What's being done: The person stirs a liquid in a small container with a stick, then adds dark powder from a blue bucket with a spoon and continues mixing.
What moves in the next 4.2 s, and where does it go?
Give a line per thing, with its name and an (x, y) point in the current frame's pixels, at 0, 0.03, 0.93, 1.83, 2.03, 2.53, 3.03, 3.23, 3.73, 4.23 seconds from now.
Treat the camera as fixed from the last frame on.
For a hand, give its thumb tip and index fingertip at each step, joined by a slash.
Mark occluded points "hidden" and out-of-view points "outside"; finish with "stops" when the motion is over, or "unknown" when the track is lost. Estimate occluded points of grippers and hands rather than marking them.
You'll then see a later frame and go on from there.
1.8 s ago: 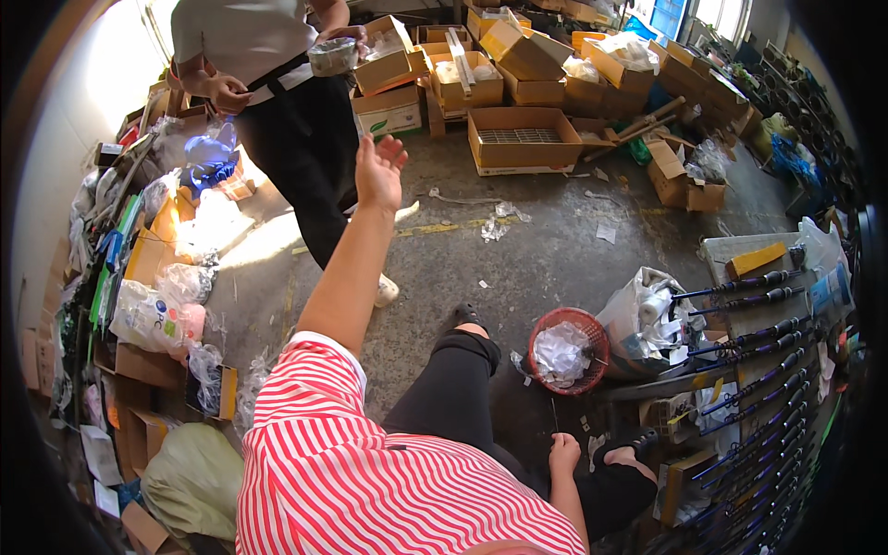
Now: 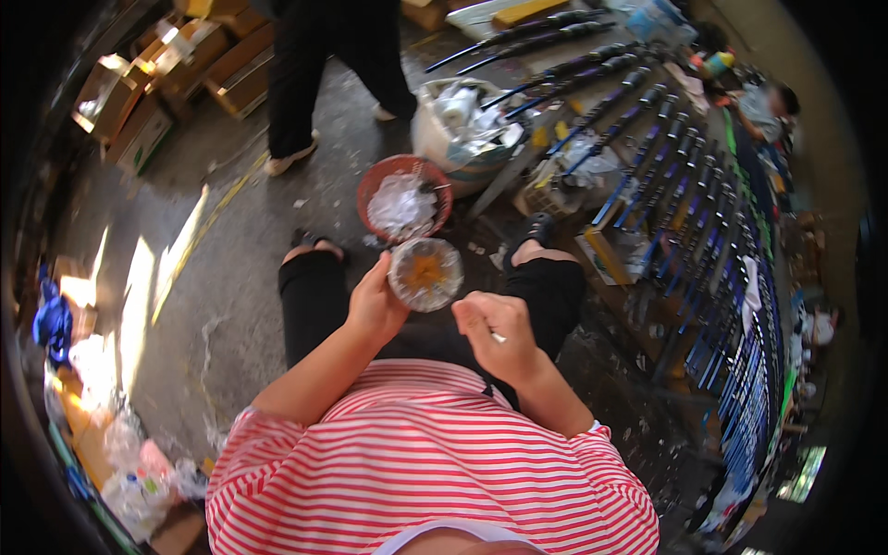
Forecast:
thin stirring stick: (465, 308) (462, 304) (449, 302) (445, 305) (454, 301) (460, 301) (449, 311) (441, 315) (444, 305) (454, 296)
right hand: (454, 306)/(460, 316) (455, 302)/(459, 312) (435, 295)/(444, 303) (440, 303)/(452, 319) (444, 296)/(456, 317) (447, 304)/(459, 316) (442, 314)/(453, 323) (434, 318)/(442, 324) stops

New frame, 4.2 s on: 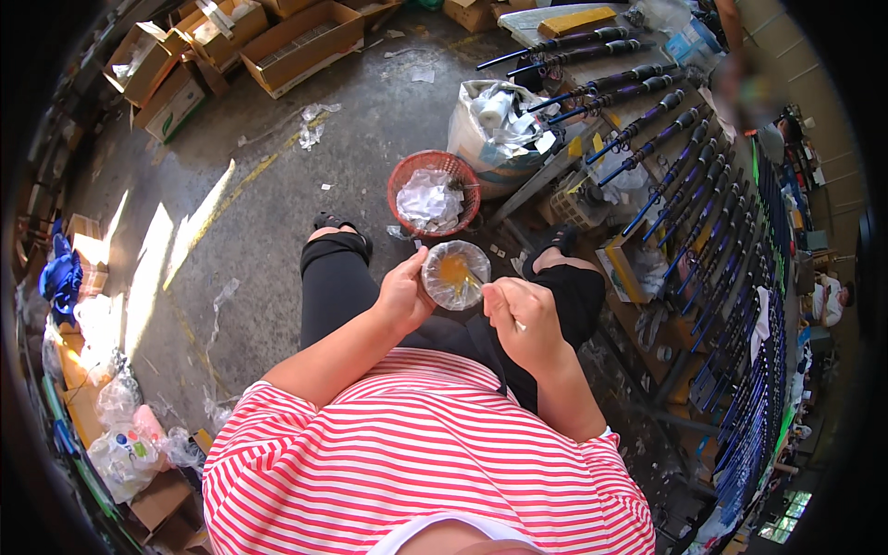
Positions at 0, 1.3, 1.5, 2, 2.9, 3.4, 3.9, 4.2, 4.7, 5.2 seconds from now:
thin stirring stick: (488, 289) (473, 309) (469, 306) (472, 303) (484, 295) (467, 306) (473, 300) (470, 305) (486, 295) (485, 301)

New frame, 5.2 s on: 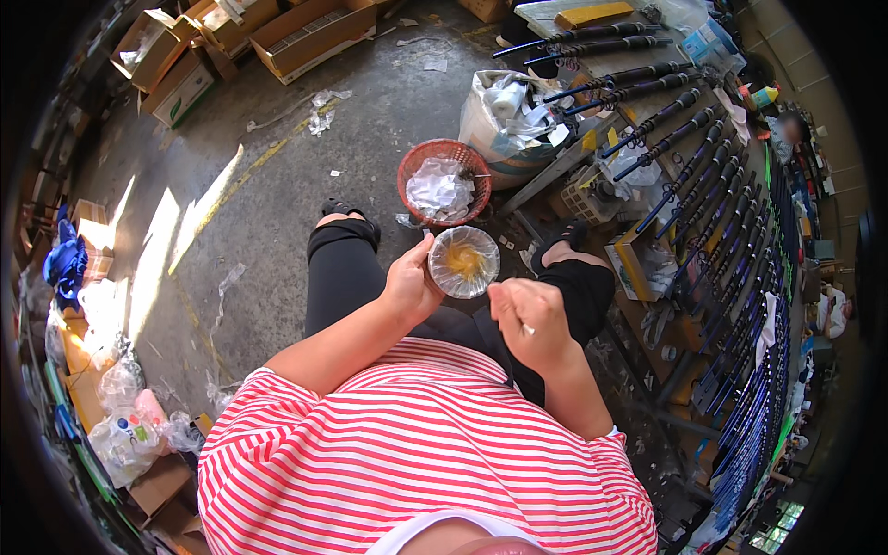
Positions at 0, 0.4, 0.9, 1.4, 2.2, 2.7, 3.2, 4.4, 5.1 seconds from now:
thin stirring stick: (495, 293) (482, 291) (493, 285) (496, 289) (486, 302) (473, 296) (485, 287) (472, 302) (498, 285)
right hand: (483, 296)/(494, 307) (471, 297)/(484, 307) (478, 293)/(487, 299) (480, 292)/(493, 297) (480, 297)/(489, 303) (465, 300)/(479, 305) (469, 296)/(482, 302) (464, 303)/(479, 314) (491, 285)/(499, 301)

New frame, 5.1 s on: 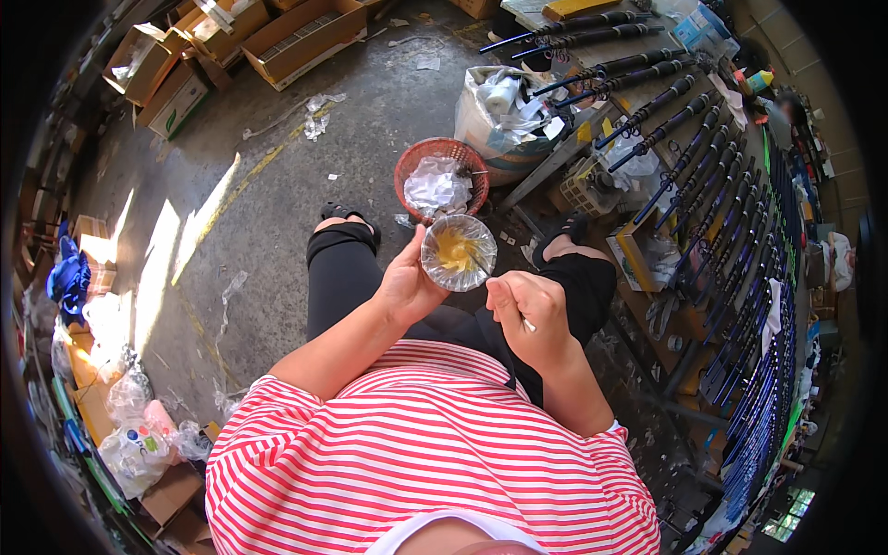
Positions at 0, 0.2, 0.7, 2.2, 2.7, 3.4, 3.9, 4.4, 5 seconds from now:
thin stirring stick: (495, 283) (506, 285) (500, 290) (477, 292) (476, 282) (498, 281) (495, 282) (501, 280) (484, 289)

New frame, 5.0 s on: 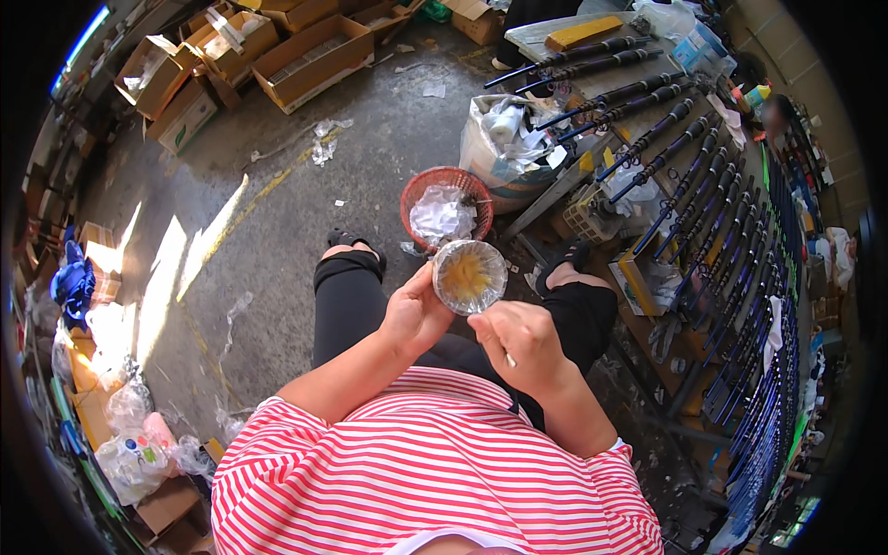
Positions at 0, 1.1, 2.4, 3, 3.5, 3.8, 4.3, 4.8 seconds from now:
thin stirring stick: (487, 321) (501, 311) (491, 321) (491, 326) (493, 312) (500, 301) (515, 308) (506, 320)
right hand: (476, 313)/(489, 328) (493, 305)/(505, 327) (490, 304)/(501, 326) (480, 329)/(491, 339) (484, 314)/(489, 323) (500, 308)/(501, 311) (508, 305)/(518, 327) (502, 323)/(514, 342)

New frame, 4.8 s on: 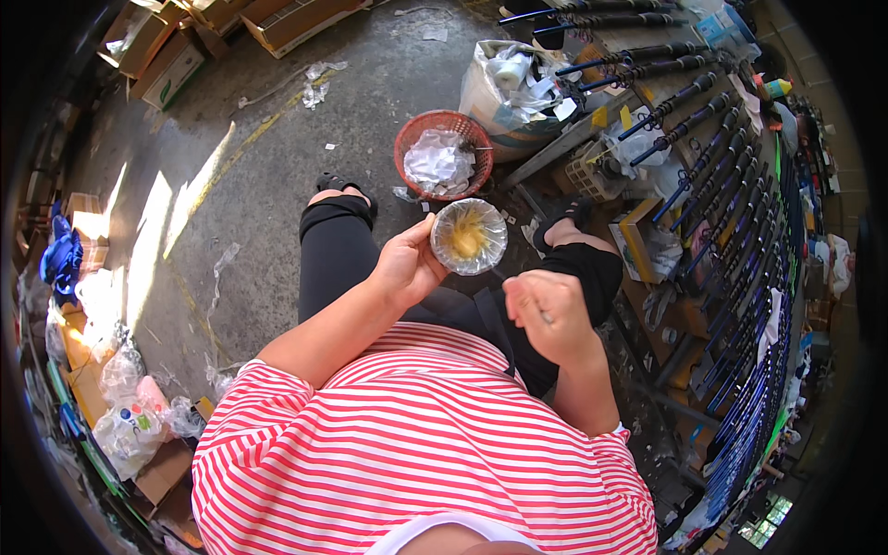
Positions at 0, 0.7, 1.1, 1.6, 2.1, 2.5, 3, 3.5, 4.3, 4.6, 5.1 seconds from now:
small plastic-lined cup: (469, 236) (475, 246) (477, 245) (479, 254) (467, 244) (482, 260) (471, 242) (467, 239) (480, 242) (492, 246) (502, 257)
thin stirring stick: (509, 283) (509, 277) (487, 298) (501, 288) (515, 287) (499, 290) (525, 284) (487, 296) (519, 293) (528, 299) (538, 293)
left hand: (433, 213)/(461, 210) (438, 221)/(465, 220) (438, 222)/(467, 220) (442, 228)/(470, 228) (432, 221)/(462, 220) (443, 233)/(472, 234) (432, 219)/(462, 217) (432, 219)/(460, 212) (444, 215)/(470, 217) (460, 218)/(485, 222) (472, 227)/(496, 228)
right hand: (506, 287)/(516, 307) (496, 291)/(501, 297) (478, 304)/(489, 315) (486, 291)/(497, 303) (509, 283)/(520, 311) (485, 293)/(494, 301) (521, 287)/(521, 303) (481, 305)/(489, 317) (525, 313)/(534, 306) (539, 319)/(544, 310) (553, 307)/(555, 301)

